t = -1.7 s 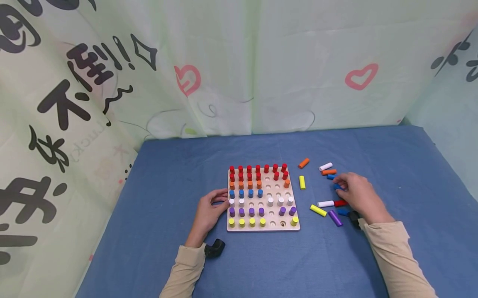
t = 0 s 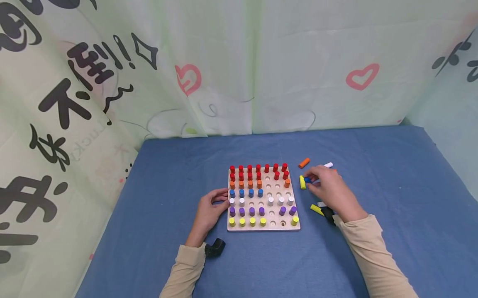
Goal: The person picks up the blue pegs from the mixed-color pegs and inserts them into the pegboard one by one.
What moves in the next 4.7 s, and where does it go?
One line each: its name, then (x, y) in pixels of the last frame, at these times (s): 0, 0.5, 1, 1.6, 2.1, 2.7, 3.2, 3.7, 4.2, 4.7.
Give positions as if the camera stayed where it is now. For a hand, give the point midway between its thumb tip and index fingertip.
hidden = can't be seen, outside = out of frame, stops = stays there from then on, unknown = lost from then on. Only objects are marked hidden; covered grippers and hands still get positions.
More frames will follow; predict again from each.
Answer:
blue wooden peg: (308, 180) (297, 180) (289, 179) (280, 181) (276, 183) (272, 186) (269, 189) stops
right hand: (311, 181) (300, 180) (291, 181) (283, 184) (278, 184) (274, 189) (272, 190) (271, 192) (273, 193) (276, 190)

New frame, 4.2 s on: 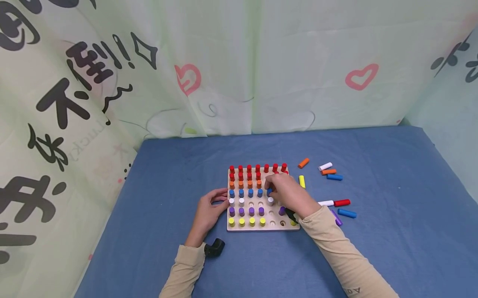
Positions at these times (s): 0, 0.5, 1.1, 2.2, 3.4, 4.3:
right hand: (273, 193) (276, 191) (288, 193) (316, 195) (340, 205) (346, 211)

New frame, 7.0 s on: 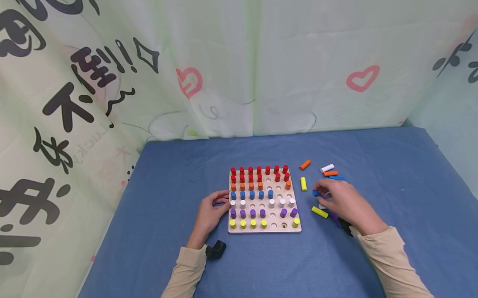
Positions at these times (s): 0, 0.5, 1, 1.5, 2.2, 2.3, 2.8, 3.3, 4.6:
blue wooden peg: (318, 194) (306, 190) (297, 189) (290, 188) (282, 190) (281, 190) (278, 192) stops
right hand: (320, 195) (309, 191) (300, 190) (293, 190) (286, 192) (285, 192) (282, 193) (285, 194) (304, 186)

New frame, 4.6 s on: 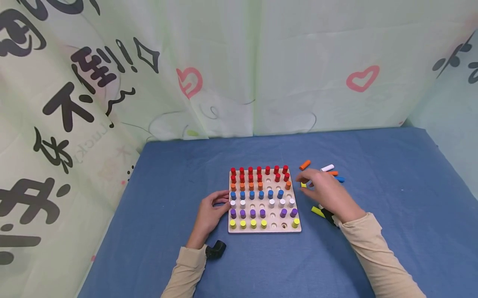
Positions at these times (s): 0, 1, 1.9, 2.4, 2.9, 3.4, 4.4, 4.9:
blue wooden peg: (340, 179) (340, 179) (334, 179) (335, 180) (335, 181) (325, 180) (309, 184) (301, 185)
right hand: (304, 186) (323, 181) (331, 181) (335, 181) (334, 182) (326, 180) (311, 185) (303, 187)

